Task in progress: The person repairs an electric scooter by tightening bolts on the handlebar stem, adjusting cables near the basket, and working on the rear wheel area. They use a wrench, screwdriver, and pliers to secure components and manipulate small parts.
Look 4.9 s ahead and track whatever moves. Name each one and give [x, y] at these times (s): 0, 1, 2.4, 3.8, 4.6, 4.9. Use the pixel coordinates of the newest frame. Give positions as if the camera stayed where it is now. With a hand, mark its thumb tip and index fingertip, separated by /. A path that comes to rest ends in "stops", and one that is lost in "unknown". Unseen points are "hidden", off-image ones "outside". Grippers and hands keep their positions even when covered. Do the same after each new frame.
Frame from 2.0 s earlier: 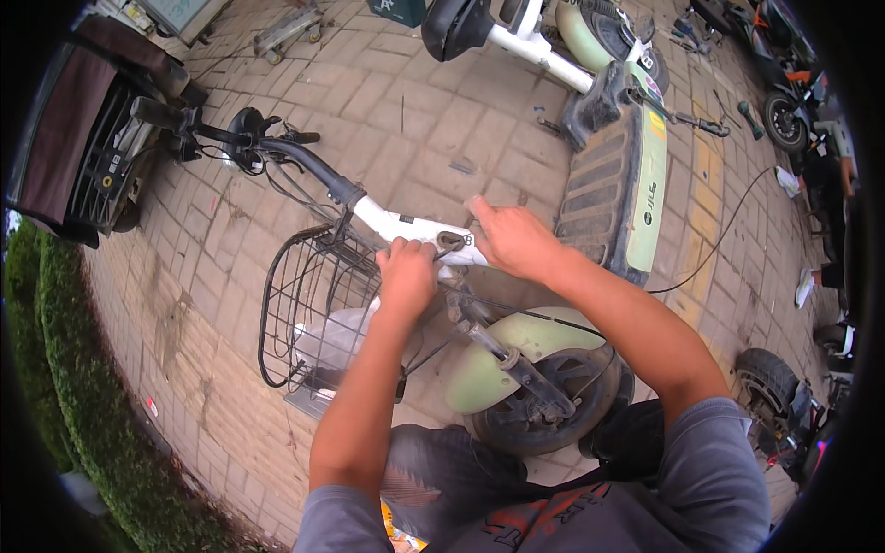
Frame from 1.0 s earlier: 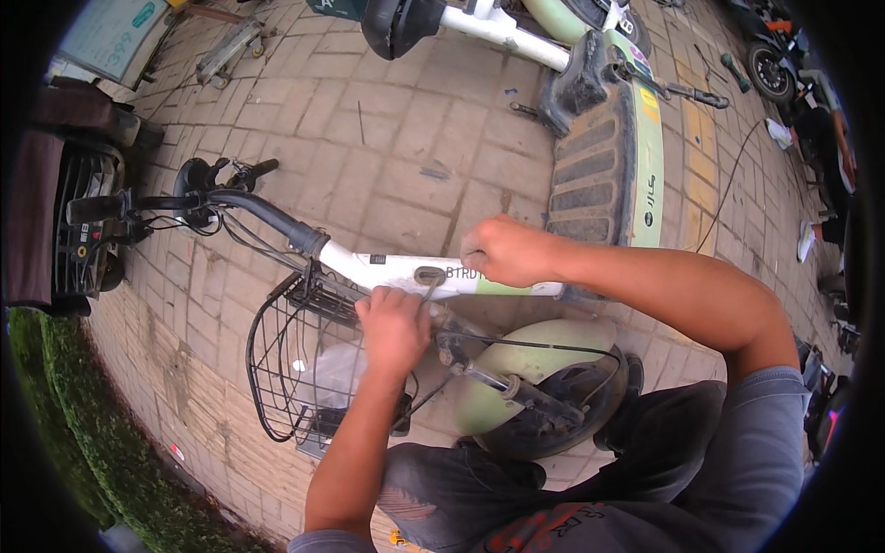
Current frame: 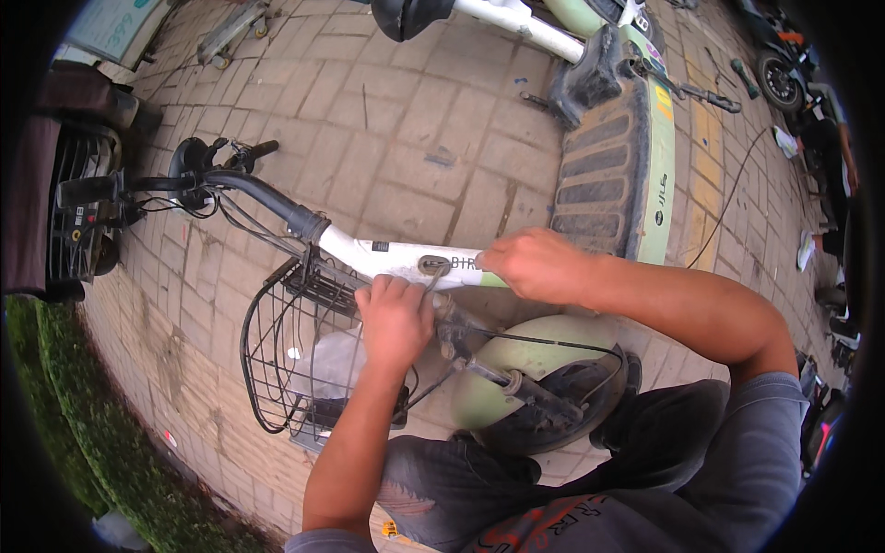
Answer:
black brake cable: [456, 265] [451, 265] [459, 255] [455, 273] [451, 252] [451, 246]
left hand: [428, 298]/[422, 300] [423, 284]/[416, 282] [425, 291]/[421, 289] stops
right hand: [506, 275]/[501, 269] [482, 277]/[488, 276] [494, 252]/[496, 248] [486, 291]/[483, 277] [456, 240]/[475, 251] [444, 224]/[455, 237]

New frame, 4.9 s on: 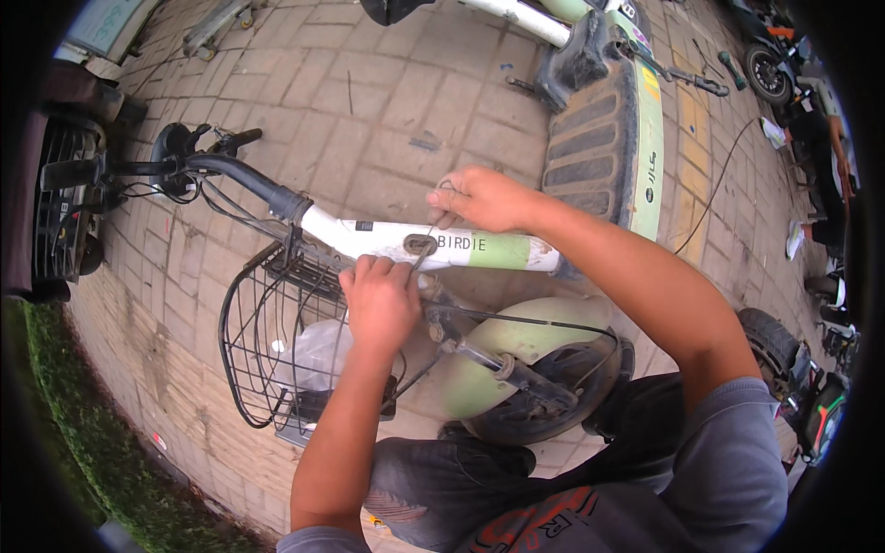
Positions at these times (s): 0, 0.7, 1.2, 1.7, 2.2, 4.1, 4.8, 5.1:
black brake cable: [436, 225] [437, 225] [439, 252] [437, 239] [427, 240] [440, 242] [690, 283] [694, 283]
left hand: [413, 278]/[407, 278] [409, 282]/[406, 276] [412, 281]/[407, 280] [411, 280]/[405, 277] [410, 284]/[405, 278] [451, 237]/[455, 234] [438, 278]/[440, 273] [415, 282]/[426, 274]
right hand: [427, 201]/[439, 216] [443, 180]/[449, 213] [459, 279]/[458, 261] [454, 218]/[455, 236] [413, 199]/[435, 214] [563, 321]/[567, 300] [635, 262]/[635, 259] [626, 261]/[629, 258]

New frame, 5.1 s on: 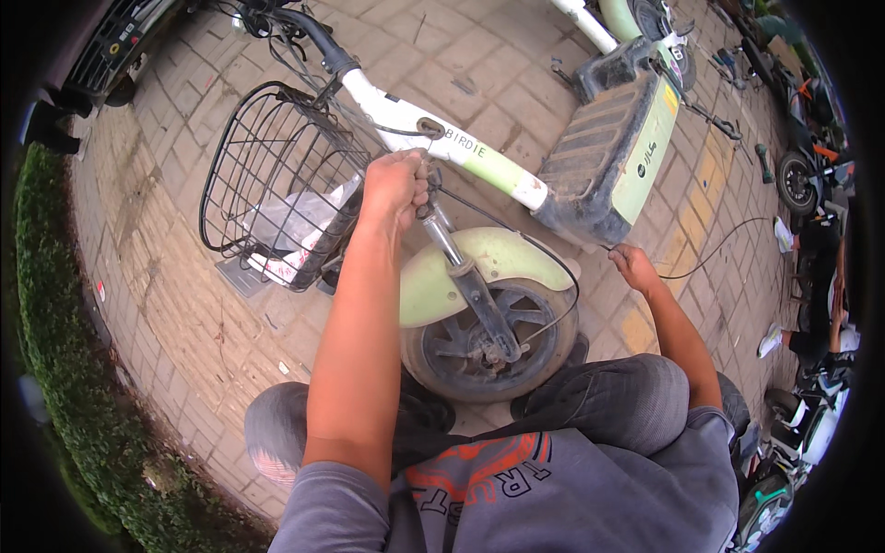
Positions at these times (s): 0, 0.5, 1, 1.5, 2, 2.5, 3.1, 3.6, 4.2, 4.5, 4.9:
black brake cable: [671, 276] [635, 259] [631, 259] [628, 255] [639, 247] [634, 245] [623, 254] [398, 104] [387, 104] [395, 101] [384, 119]
left hand: [420, 153]/[431, 153] [440, 159]/[443, 155] [424, 152]/[437, 147] [423, 92]/[417, 98] [440, 83]/[434, 99] [443, 82]/[436, 96] [413, 30]/[417, 45] outside [335, 74]/[328, 72] [348, 70]/[342, 69] [364, 104]/[358, 105]
right hand: [610, 254]/[613, 256] [647, 262]/[652, 265] [654, 266]/[659, 272] [644, 269]/[650, 274] [650, 265]/[655, 265] [636, 265]/[638, 265] [621, 275]/[626, 274] [616, 269]/[618, 265] [624, 275]/[628, 274] [605, 260]/[608, 258] [618, 261]/[620, 259]

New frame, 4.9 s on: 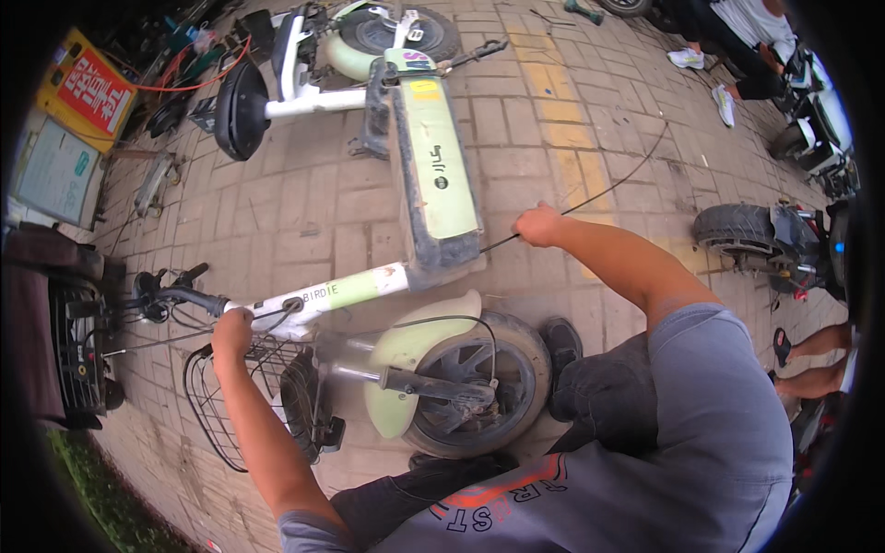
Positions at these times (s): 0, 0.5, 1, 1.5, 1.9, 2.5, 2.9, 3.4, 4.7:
black brake cable: [270, 314] [211, 352] [181, 367] [187, 396] [244, 349] [261, 322] [263, 321] [251, 313] [247, 322]
left hand: [253, 311]/[253, 312] [154, 399]/[158, 401] [144, 435]/[150, 439] [169, 413]/[178, 413] [204, 351]/[213, 356] [231, 315]/[237, 313] [236, 311]/[241, 310] [231, 310]/[238, 310] [239, 322]/[246, 323]
right hand: [534, 236]/[535, 233] [505, 135]/[487, 118] [207, 409]/[199, 398] [200, 400]/[200, 393] [241, 351]/[256, 352] [278, 334]/[282, 332] [269, 329]/[279, 323] [264, 314]/[270, 312] [251, 326]/[259, 322]

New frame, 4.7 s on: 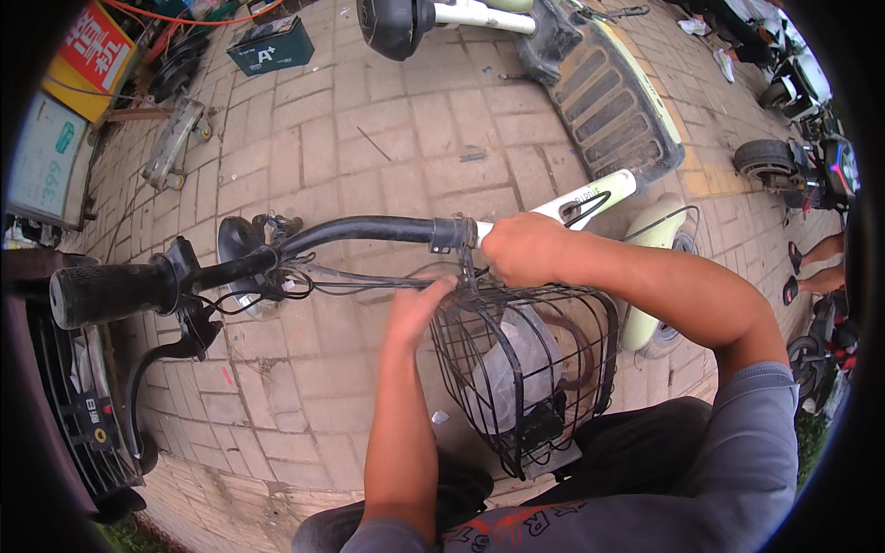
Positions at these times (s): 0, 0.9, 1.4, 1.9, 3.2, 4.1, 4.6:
black brake cable: [477, 272] [493, 271] [510, 278] [502, 265] [461, 277] [473, 274] [416, 286]
left hand: [453, 278]/[454, 281] [451, 277]/[453, 277] [447, 275]/[452, 272] [438, 270]/[449, 269] [371, 289]/[382, 292] [338, 298]/[355, 300] [303, 297]/[320, 296]
right hand: [508, 268]/[511, 261] [510, 283]/[517, 275] [539, 297]/[548, 288] [547, 270]/[547, 265] [562, 250]/[559, 247] [556, 252]/[559, 241] [557, 245]/[568, 235]

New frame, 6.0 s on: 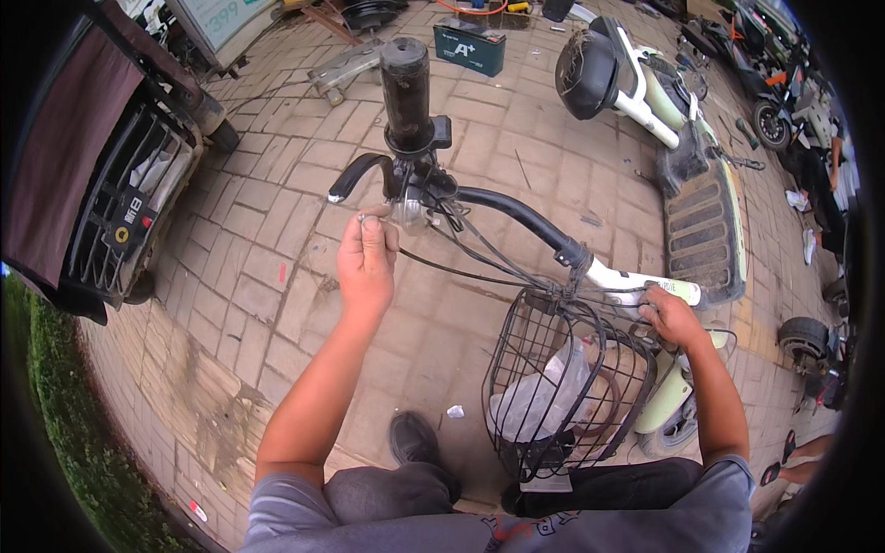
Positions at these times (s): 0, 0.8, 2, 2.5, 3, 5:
black brake cable: [477, 276] [467, 295] [470, 299] [455, 300] [462, 290] [465, 272]
left hand: [371, 217]/[390, 211] [387, 218]/[376, 187] [393, 235]/[416, 257] [394, 213]/[416, 252] [408, 199]/[423, 229] [414, 203]/[411, 202]
right hand: [643, 310]/[651, 309] [629, 319]/[638, 318] [631, 284]/[636, 227] [366, 116]/[401, 25] [371, 188]/[386, 5] [425, 183]/[456, 117]

